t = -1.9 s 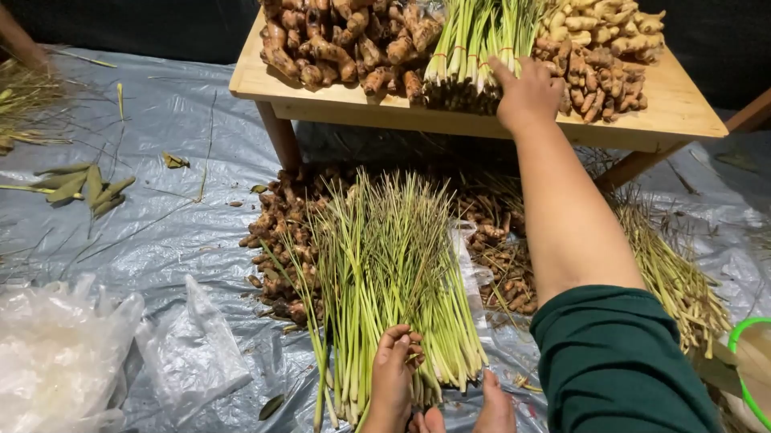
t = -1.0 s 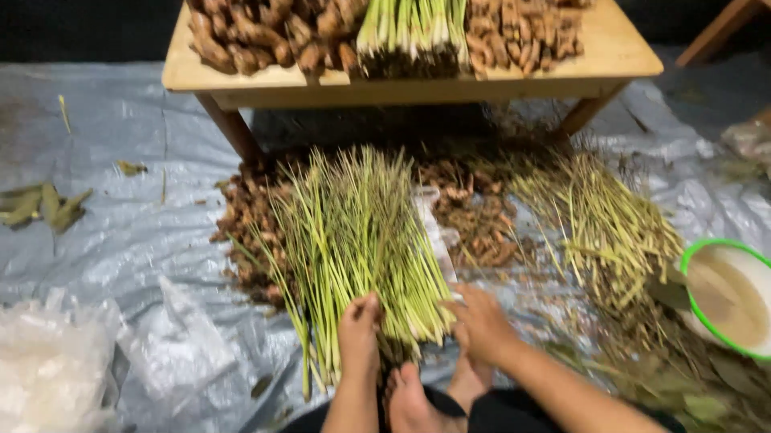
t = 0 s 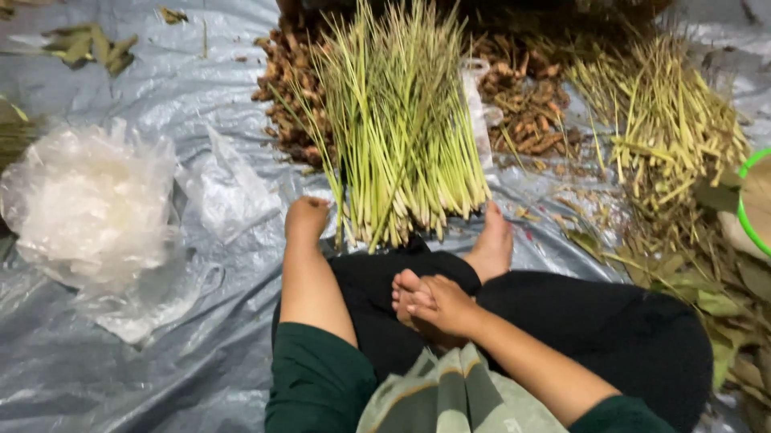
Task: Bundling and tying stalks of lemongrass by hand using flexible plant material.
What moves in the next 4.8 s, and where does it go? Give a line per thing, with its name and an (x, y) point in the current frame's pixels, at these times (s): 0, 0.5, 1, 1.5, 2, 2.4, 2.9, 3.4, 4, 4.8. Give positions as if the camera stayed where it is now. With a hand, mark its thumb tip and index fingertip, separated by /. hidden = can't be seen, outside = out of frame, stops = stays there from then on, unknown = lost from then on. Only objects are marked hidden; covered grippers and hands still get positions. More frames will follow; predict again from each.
small bundle of lemongrass stalks: (330, 168) (330, 168) (320, 162) (301, 151) (286, 158) (359, 159) (296, 184) (353, 219) (322, 228) (392, 203)
left hand: (325, 209)/(323, 208) (332, 227)/(328, 230) (338, 193)/(327, 196) (313, 170)/(321, 169) (325, 175)/(326, 167) (395, 181)/(395, 186) (314, 178)/(345, 197) (393, 200)/(401, 227) (389, 206)/(412, 214) (471, 281)/(465, 251)
right hand: (410, 312)/(423, 296) (358, 248)/(363, 232) (359, 236)/(366, 222) (360, 234)/(367, 221) (402, 207)/(406, 205) (394, 221)/(399, 199) (453, 201)/(433, 178) (488, 209)/(450, 171) (437, 203)/(415, 198) (458, 194)/(466, 206)

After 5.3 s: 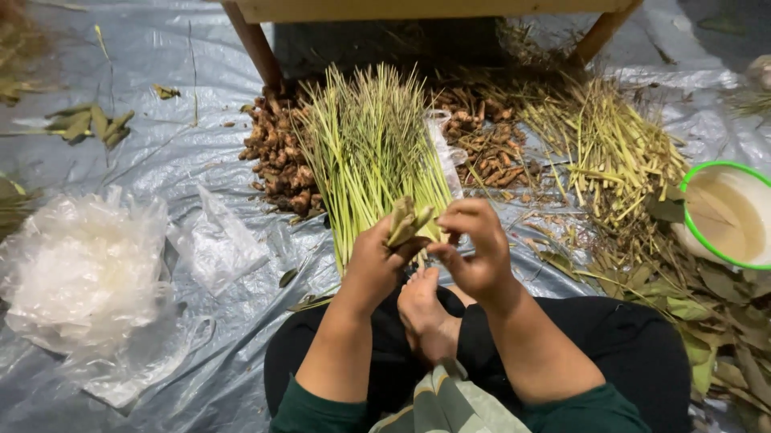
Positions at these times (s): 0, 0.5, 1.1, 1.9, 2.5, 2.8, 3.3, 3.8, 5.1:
small bundle of lemongrass stalks: (395, 235) (463, 277) (483, 314) (446, 313) (352, 290) (156, 313) (295, 233) (291, 209) (294, 210)
left hand: (435, 244)/(421, 233) (513, 303)/(498, 261) (530, 346)/(517, 302) (474, 321)/(462, 310) (370, 319)/(375, 299) (191, 335)/(162, 314) (331, 208)/(312, 216) (323, 184)/(308, 198) (327, 189)/(311, 200)
right hand: (424, 244)/(435, 219) (515, 272)/(521, 262) (555, 306)/(538, 276) (474, 288)/(470, 294) (368, 398)/(342, 325) (343, 337)/(337, 332) (397, 269)/(392, 265) (394, 232)/(389, 223) (383, 242)/(378, 238)

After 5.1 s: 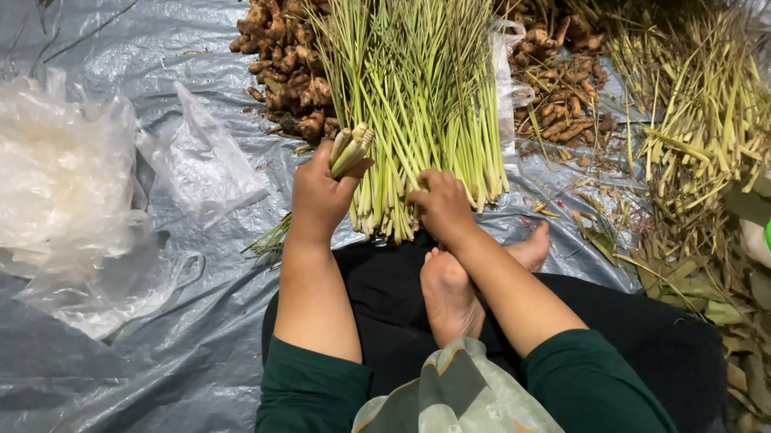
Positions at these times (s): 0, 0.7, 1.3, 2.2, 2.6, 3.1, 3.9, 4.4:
small bundle of lemongrass stalks: (325, 180) (324, 182) (327, 186) (319, 187) (332, 193) (336, 194) (364, 200) (392, 211)
single lemongrass stalk: hidden hidden (402, 138) (513, 93) hidden hidden hidden hidden
single lemongrass stalk: hidden hidden hidden hidden hidden (397, 160) (419, 215) (420, 217)
left hand: (373, 157)/(348, 168) (374, 157)/(347, 166) (378, 163)/(350, 168) (355, 173)/(335, 191) (371, 177)/(343, 195) (374, 175)/(348, 198) (418, 226)/(375, 199) (431, 233)/(401, 211)
right hand: (417, 207)/(413, 203) (411, 240)/(411, 212) (404, 230)/(412, 213) (502, 209)/(504, 211) (404, 229)/(410, 232) (382, 232)/(395, 229) (443, 231)/(458, 218) (399, 227)/(419, 218)

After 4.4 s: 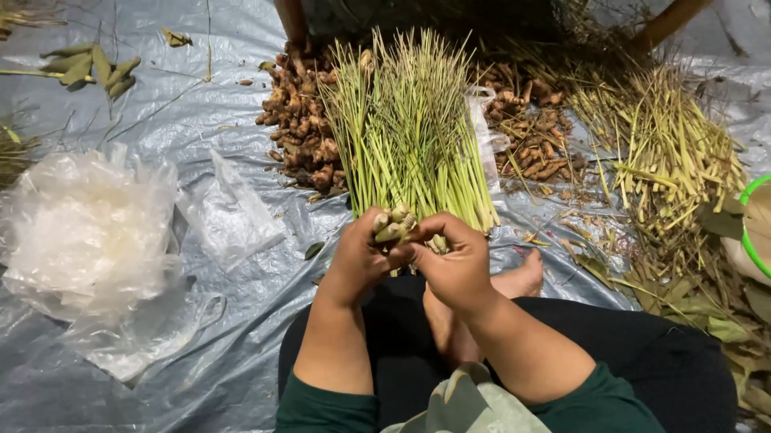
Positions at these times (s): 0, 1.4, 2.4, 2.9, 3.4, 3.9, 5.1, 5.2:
small bundle of lemongrass stalks: (388, 231) (330, 292) (409, 270) (403, 268) (400, 270) (393, 269) (408, 261) (405, 257)
red rubber band: hidden hidden hidden (518, 238) (504, 252) (503, 249) (479, 242) (479, 239)
left hand: (423, 250)/(396, 232) (367, 285)/(354, 281) (453, 271)/(451, 257) (458, 277)/(438, 260) (445, 281)/(437, 261) (442, 270)/(437, 251) (449, 265)/(456, 246) (450, 260)/(448, 241)
right hand: (394, 243)/(410, 234) (423, 239)/(427, 205) (477, 237)/(478, 256) (541, 233)/(537, 233) (511, 248)/(519, 252) (501, 246)/(501, 242) (509, 239)/(503, 251) (502, 252)/(490, 238)

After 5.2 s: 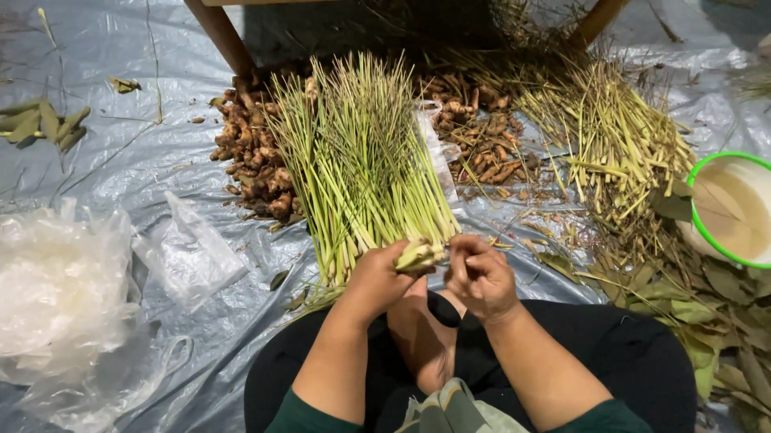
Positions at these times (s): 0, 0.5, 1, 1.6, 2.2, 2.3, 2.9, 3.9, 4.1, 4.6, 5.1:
small bundle of lemongrass stalks: (377, 272) (358, 285) (360, 280) (356, 278) (379, 268) (377, 268) (360, 276) (368, 180) (336, 203) (356, 213) (348, 213)
red rubber band: (447, 247) (421, 264) (411, 261) (419, 255) (427, 256) (433, 260) (436, 268) (423, 264) (406, 281) (402, 302) (400, 298)
left hand: (421, 270)/(418, 251) (420, 277)/(409, 263) (407, 279)/(401, 248) (415, 274)/(408, 258) (420, 268)/(415, 263) (419, 272)/(416, 263) (427, 280)/(423, 268) (384, 250)/(327, 213) (369, 224)/(365, 213) (365, 229)/(378, 258) (357, 227)/(376, 250)
right hand: (470, 257)/(457, 245) (415, 279)/(419, 253) (415, 277)/(420, 269) (410, 286)/(425, 285) (454, 263)/(447, 234) (465, 266)/(447, 233) (456, 298)/(448, 247) (432, 271)/(423, 255) (412, 292)/(403, 271) (401, 287)/(397, 306) (397, 289)/(395, 298)

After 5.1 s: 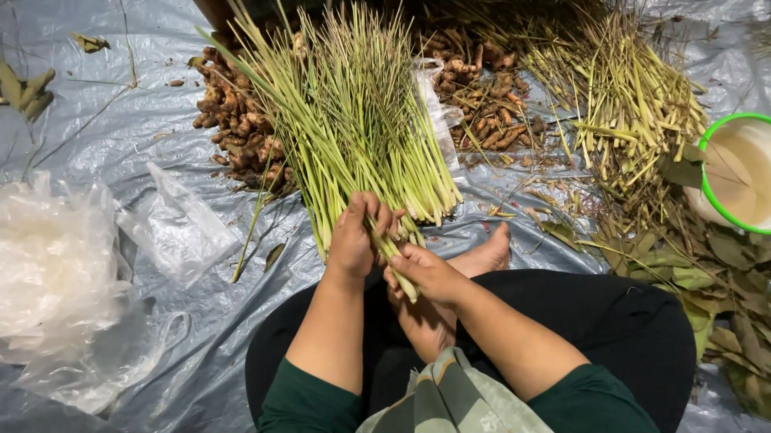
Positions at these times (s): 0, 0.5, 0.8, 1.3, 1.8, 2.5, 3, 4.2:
small bundle of lemongrass stalks: (337, 178) (303, 191) (305, 205) (299, 38) outside outside hidden hidden
red rubber band: (396, 266) (390, 261) (384, 251) (389, 104) outside hidden hidden hidden
thin lemongrass stalk: (254, 221) (254, 221) (254, 221) (254, 221) (254, 221) (254, 221) (254, 221) (274, 181)
left hand: (348, 193)/(369, 218) (306, 182)/(320, 197) (277, 179)/(292, 186) (262, 162)/(261, 136) (290, 162)/(295, 148) (291, 160)/(296, 147) (295, 161)/(299, 155) (277, 161)/(269, 157)
right hand: (393, 257)/(391, 266) (384, 277)/(379, 250) (392, 271)/(380, 242) (399, 132)/(391, 95) outside outside (451, 126)/(434, 92) (460, 211)/(458, 207)

